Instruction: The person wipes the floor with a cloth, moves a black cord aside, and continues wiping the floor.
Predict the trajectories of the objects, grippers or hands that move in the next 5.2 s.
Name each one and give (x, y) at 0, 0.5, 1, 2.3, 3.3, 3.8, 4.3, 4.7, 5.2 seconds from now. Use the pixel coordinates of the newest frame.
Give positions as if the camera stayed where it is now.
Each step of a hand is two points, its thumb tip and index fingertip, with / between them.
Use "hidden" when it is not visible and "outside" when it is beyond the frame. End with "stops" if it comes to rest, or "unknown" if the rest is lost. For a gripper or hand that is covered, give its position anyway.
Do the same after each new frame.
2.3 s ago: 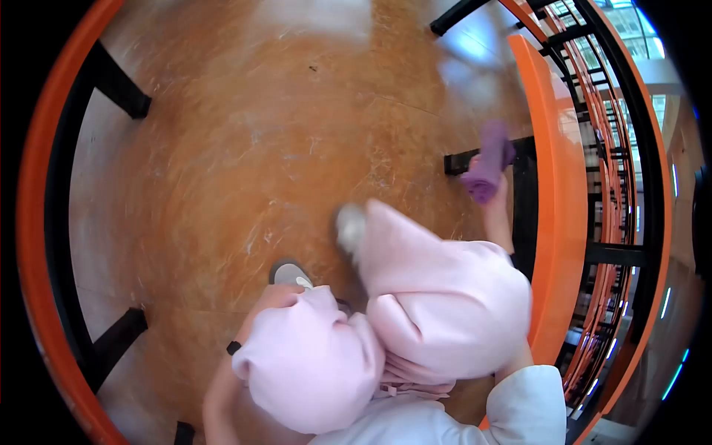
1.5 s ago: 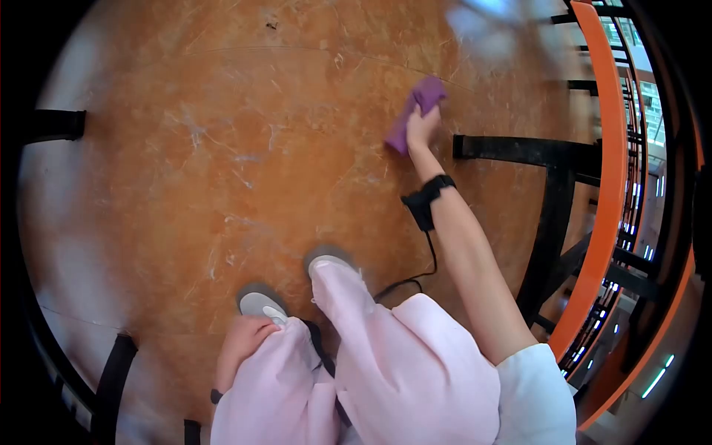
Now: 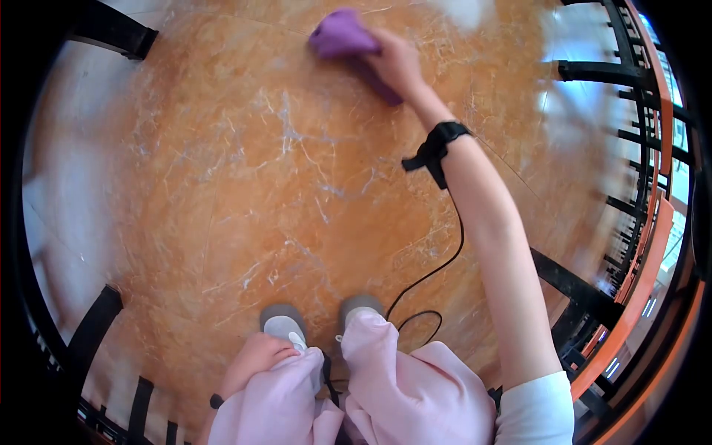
purple cloth: (350, 47) (274, 242) (323, 225) (386, 234) (374, 212) (441, 201) (350, 225) (378, 232) (382, 236)
right hand: (363, 47)/(365, 31) (300, 244)/(290, 225) (337, 222)/(338, 205) (388, 218)/(369, 217) (377, 214)/(389, 195) (433, 204)/(450, 197) (349, 213)/(357, 192) (379, 232)/(373, 211) (379, 243)/(374, 218)

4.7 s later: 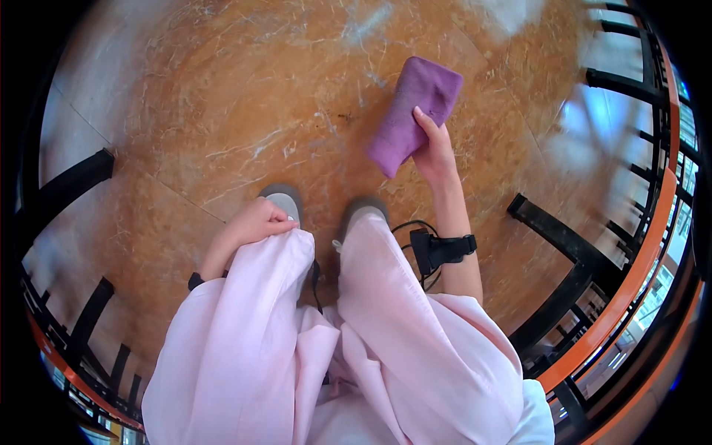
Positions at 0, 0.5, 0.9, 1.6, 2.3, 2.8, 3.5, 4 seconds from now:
purple cloth: (414, 111) (418, 112) (430, 91) (323, 109) (326, 101) (410, 117) (368, 11) (282, 108)
right hand: (417, 106)/(412, 95) (416, 114)/(414, 97) (432, 81)/(445, 66) (342, 97)/(317, 91) (352, 114)/(345, 85) (405, 129)/(417, 110) (368, 4)/outside (306, 99)/(281, 90)

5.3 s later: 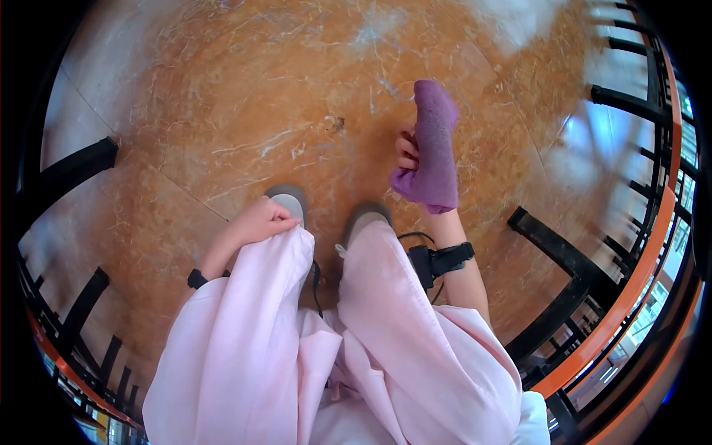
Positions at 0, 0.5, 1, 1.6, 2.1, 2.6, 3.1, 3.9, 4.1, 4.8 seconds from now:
purple cloth: (432, 148) (467, 145) (377, 123) (461, 262) (403, 136) (452, 246) (378, 117) (345, 63) (299, 84) (393, 108)
right hand: (439, 125)/(424, 124) (472, 139)/(487, 128) (380, 121)/(391, 101) (468, 256)/(481, 259) (410, 142)/(428, 130) (461, 237)/(474, 237) (389, 128)/(403, 106) (362, 66)/(354, 46) (314, 76)/(291, 68) (398, 112)/(401, 85)

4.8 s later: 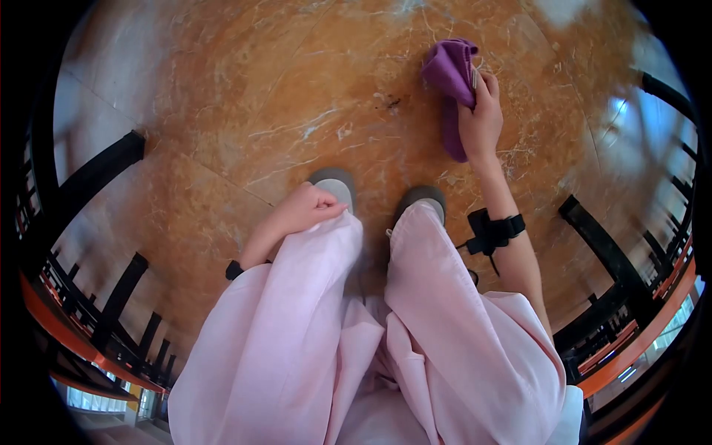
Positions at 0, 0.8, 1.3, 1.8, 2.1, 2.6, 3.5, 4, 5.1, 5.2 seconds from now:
purple cloth: (451, 87) (368, 100) (344, 137) (480, 116) (342, 131) (294, 6) (437, 72) (530, 136) (415, 371) (402, 366)
left hand: (345, 204)/(321, 211) (343, 205)/(325, 211) (345, 205)/(325, 211) (345, 203)/(320, 212) (345, 204)/(324, 213) (303, 241)/(299, 248) (225, 293)/(233, 292) (214, 276)/(214, 279) (253, 395)/(254, 382) (261, 421)/(263, 407)
right hand: (457, 91)/(459, 62) (391, 111)/(371, 81) (371, 140)/(345, 112) (485, 130)/(494, 100) (374, 131)/(353, 98) (317, 6)/outside (432, 62)/(433, 44) (541, 120)/(532, 116) (415, 375)/(417, 366) (411, 368)/(414, 358)

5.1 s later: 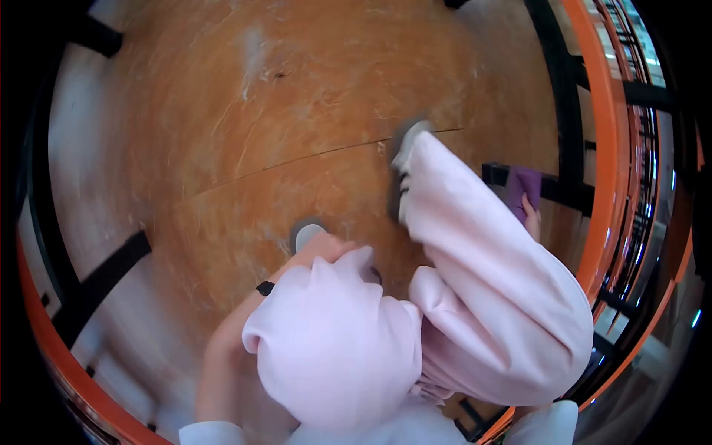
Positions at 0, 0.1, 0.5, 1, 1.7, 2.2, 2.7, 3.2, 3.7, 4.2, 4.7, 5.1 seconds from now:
purple cloth: (522, 191) (508, 201) (466, 185) (453, 140) (386, 95) (392, 57) (389, 67) (294, 63) (272, 118) (320, 108) (335, 109) (342, 109)
left hand: (377, 308)/(367, 293) (408, 312)/(398, 296) (351, 248)/(340, 249) (349, 241)/(339, 246) (346, 247)/(336, 252) stops
right hand: (524, 189)/(519, 189) (514, 189)/(508, 187) (474, 167)/(478, 162) (459, 130)/(467, 127) (393, 84)/(395, 71) (400, 53)/(401, 45) (394, 57)/(398, 50) (322, 59)/(328, 45) (287, 107)/(269, 107) (330, 106)/(317, 97) (344, 108)/(330, 91) (353, 106)/(343, 91)

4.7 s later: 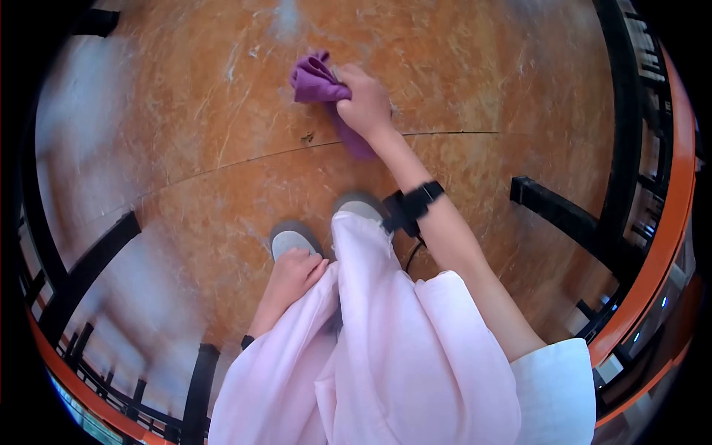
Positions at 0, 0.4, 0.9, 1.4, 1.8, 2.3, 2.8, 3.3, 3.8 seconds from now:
purple cloth: (328, 96) (340, 94) (300, 95) (296, 72) (254, 137) (261, 154) (379, 91) (254, 92) (285, 152)
right hand: (340, 95)/(324, 72) (355, 92)/(343, 72) (320, 103)/(306, 86) (308, 78)/(292, 65) (275, 124)/(245, 130) (248, 159)/(238, 168) (385, 100)/(388, 75) (273, 88)/(254, 75) (290, 139)/(270, 148)

